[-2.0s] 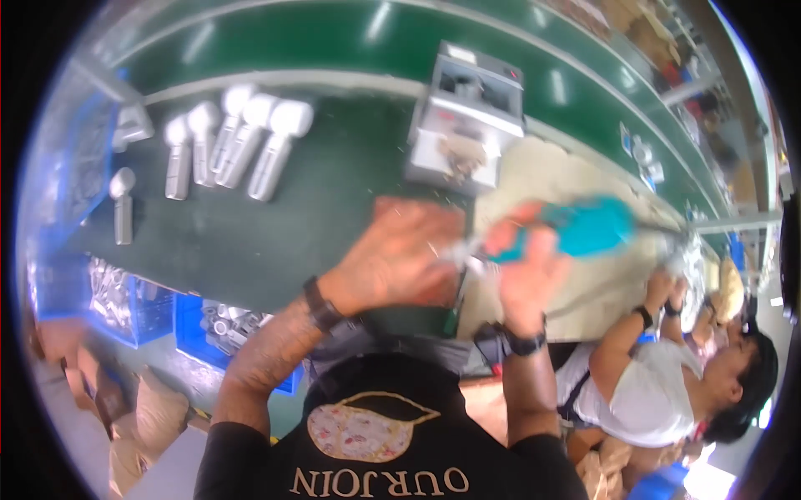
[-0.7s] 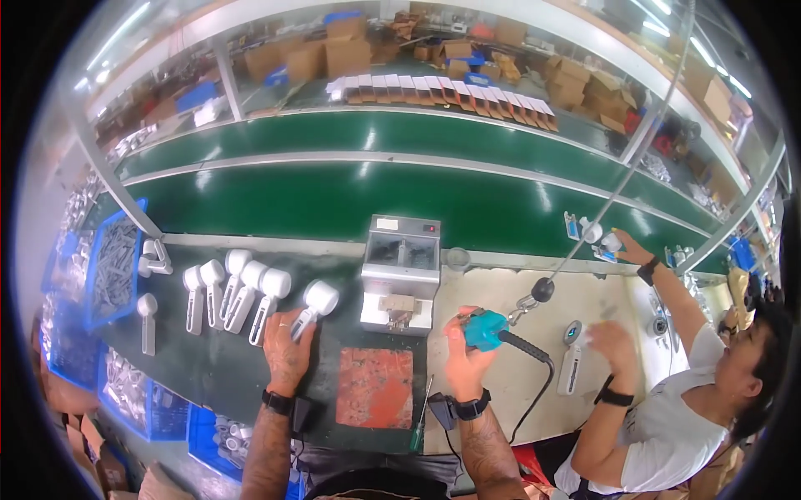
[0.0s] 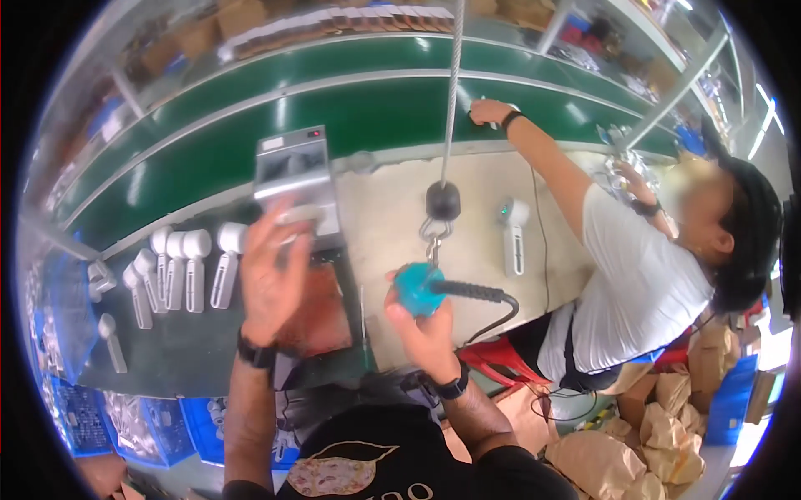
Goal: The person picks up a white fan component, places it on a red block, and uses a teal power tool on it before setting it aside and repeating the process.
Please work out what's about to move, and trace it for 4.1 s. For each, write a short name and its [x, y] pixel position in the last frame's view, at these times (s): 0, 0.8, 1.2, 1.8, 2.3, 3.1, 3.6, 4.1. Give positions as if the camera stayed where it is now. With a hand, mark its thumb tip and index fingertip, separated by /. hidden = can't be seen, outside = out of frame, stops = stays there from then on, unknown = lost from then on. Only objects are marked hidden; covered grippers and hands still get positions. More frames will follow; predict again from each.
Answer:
teal electric screwdriver: [418, 289] [498, 338] [450, 292] [325, 174] [352, 225] [343, 221] [326, 175] [366, 244]
white handheld fan: [514, 234] [478, 252] [334, 297] [315, 297] [320, 297] [316, 296] stops
left hand: [307, 242]/[303, 223] [471, 261]/[462, 251] [338, 304]/[336, 290] [345, 307]/[337, 277] [344, 306]/[334, 277] [341, 306]/[331, 277] [340, 306]/[334, 277] [329, 299]/[328, 272]
right hand: [389, 305]/[397, 279] [463, 350]/[475, 316] [426, 313]/[407, 286] [298, 180]/[299, 186] [315, 235]/[324, 226] [315, 234]/[321, 238] [298, 183]/[297, 190] [330, 257]/[336, 244]

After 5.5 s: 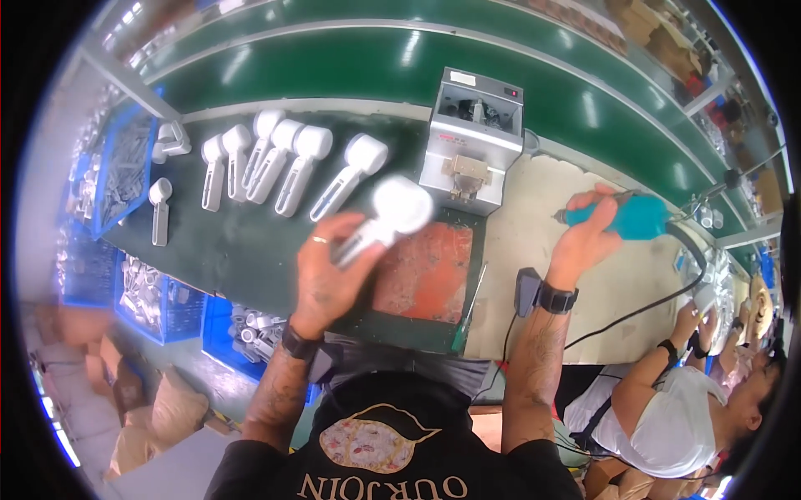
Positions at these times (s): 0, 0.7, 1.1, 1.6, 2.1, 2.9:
teal electric screwdriver: [622, 216] [581, 223] [581, 221] [583, 223] [573, 222] [565, 225]
white handheld fan: [349, 175] [349, 175] [349, 175] [309, 167] [287, 169] [300, 162]
white handheld fan: [383, 222] [384, 178] [380, 168] [368, 158] [333, 151] [334, 154]
white handheld fan: [303, 169] [303, 169] [303, 169] [297, 167] [266, 166] [274, 162]
white handheld fan: [275, 159] [275, 159] [275, 159] [275, 159] [252, 159] [257, 154]
white handheld fan: [260, 145] [260, 145] [260, 145] [260, 145] [235, 149] [240, 143]
left hand: [377, 250]/[359, 221] [376, 199]/[365, 184] [377, 193]/[362, 179] [378, 167]/[371, 126] [339, 159]/[338, 135] [372, 195]/[375, 199]
right hand: [612, 197]/[597, 185] [559, 217]/[553, 197] [559, 217]/[555, 196] [561, 215]/[554, 195] [546, 212]/[546, 197] [533, 219]/[539, 198]

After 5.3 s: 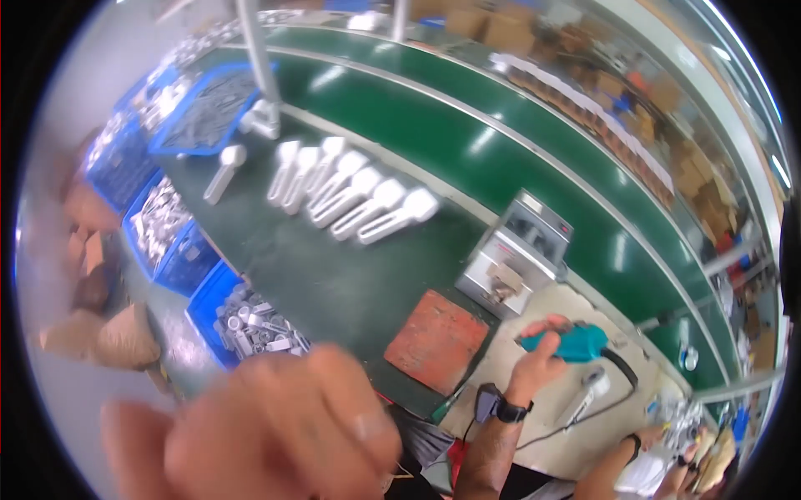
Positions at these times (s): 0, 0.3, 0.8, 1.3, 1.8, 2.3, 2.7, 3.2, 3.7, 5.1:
teal electric screwdriver: [569, 344] [553, 382] [566, 482] [564, 423] [568, 380] [541, 351] [543, 352] [545, 355] [573, 296] [546, 316]
white handheld fan: [586, 396] [586, 396] [586, 387] [522, 366] [472, 351] [461, 350] [461, 348] [463, 350] [471, 340] [465, 333]
left hand: outside [526, 269]/[523, 279] [585, 402]/[576, 380] [498, 373]/[504, 359] [457, 360]/[470, 342] [454, 360]/[467, 342] [455, 359]/[459, 340] [450, 363]/[462, 339] [461, 349]/[472, 328] [461, 351]/[476, 323]
right hand: [550, 332]/[552, 316] [524, 381]/[537, 361] [552, 480]/[556, 447] [545, 421]/[547, 396] [555, 386]/[539, 340] [519, 358]/[507, 318] [523, 355]/[509, 318] [520, 359]/[509, 318] [556, 285]/[539, 264] [521, 306]/[509, 305]

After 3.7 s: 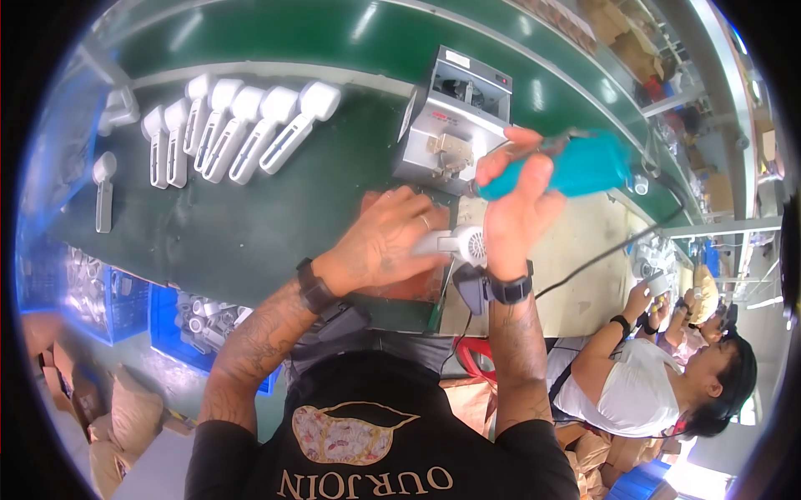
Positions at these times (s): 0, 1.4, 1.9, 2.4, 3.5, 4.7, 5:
teal electric screwdriver: [563, 169] [532, 195] [544, 149] [540, 153] [537, 219] [586, 354] [582, 350]
white handheld fan: [451, 244] [443, 241] [447, 238] [445, 238] [441, 235] [326, 143] [326, 143]
left hand: [436, 252]/[441, 225] [437, 254]/[443, 217] [438, 253]/[442, 218] [428, 241]/[439, 218] [428, 241]/[441, 215] [563, 237]/[554, 221] [565, 239]/[556, 221]
right hand: [547, 161]/[508, 136] [501, 189]/[479, 189] [514, 134]/[490, 133] [512, 139]/[486, 142] [502, 218]/[481, 212] [569, 374]/[547, 325] [570, 360]/[549, 322]

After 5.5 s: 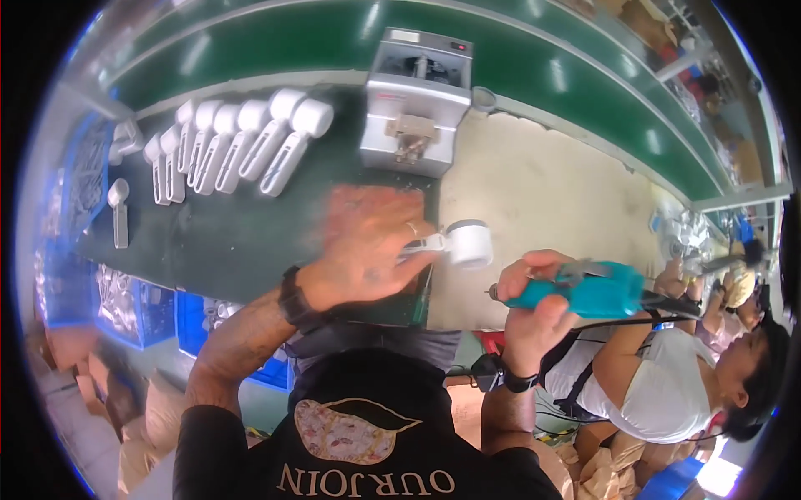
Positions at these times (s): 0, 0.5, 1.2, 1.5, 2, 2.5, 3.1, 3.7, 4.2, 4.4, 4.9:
teal electric screwdriver: [582, 290] [480, 87] [493, 159] [490, 167] [478, 159] [471, 93] [501, 198] [494, 197] [601, 264] [579, 270] [542, 246]
white handheld fan: [446, 244] [412, 229] [416, 229] [414, 232] [410, 230] [403, 232] [411, 227] [407, 227] [407, 275] [230, 204] [142, 193]
left hand: [427, 254]/[429, 235] [409, 249]/[415, 208] [414, 246]/[412, 209] [415, 248]/[411, 213] [413, 247]/[409, 209] [404, 249]/[410, 208] [394, 234]/[412, 203] [394, 235]/[406, 207] [386, 288]/[397, 261] [236, 234]/[229, 210] [153, 206]/[143, 200]
right hand: [560, 307]/[530, 252] [441, 80]/[427, 84] [454, 155]/[441, 147] [448, 164]/[437, 161] [436, 160]/[429, 167] [427, 85]/[419, 92] [459, 205]/[451, 180] [444, 206]/[440, 200] [625, 263]/[573, 217] [601, 276]/[560, 238] [533, 242]/[513, 214]

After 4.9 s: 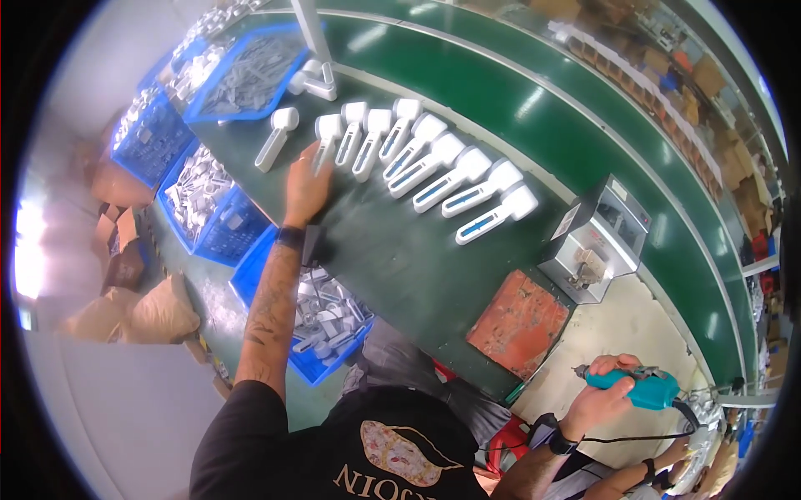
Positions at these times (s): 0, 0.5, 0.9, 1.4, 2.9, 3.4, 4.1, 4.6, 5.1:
teal electric screwdriver: [633, 385] [652, 324] [624, 356] [608, 454] [650, 267] [649, 321] [638, 315] [653, 268] [644, 343]
white handheld fan: hidden hidden [652, 376] [652, 376] [555, 327] [560, 331] [559, 330] [556, 328] [563, 327]
left hand: [328, 160]/[318, 146] [336, 156]/[330, 150] [497, 280]/[490, 274] [648, 383]/[640, 360] [546, 343]/[563, 314] [545, 342]/[560, 315] [547, 341]/[561, 312] [546, 342]/[563, 315] [547, 329]/[565, 312]
right hand: [633, 381]/[624, 356] [643, 309]/[639, 304] [608, 344]/[618, 336] [594, 446]/[600, 423] [633, 249]/[621, 245] [631, 308]/[617, 293] [619, 301]/[602, 300] [635, 249]/[622, 247] [630, 332]/[616, 313]

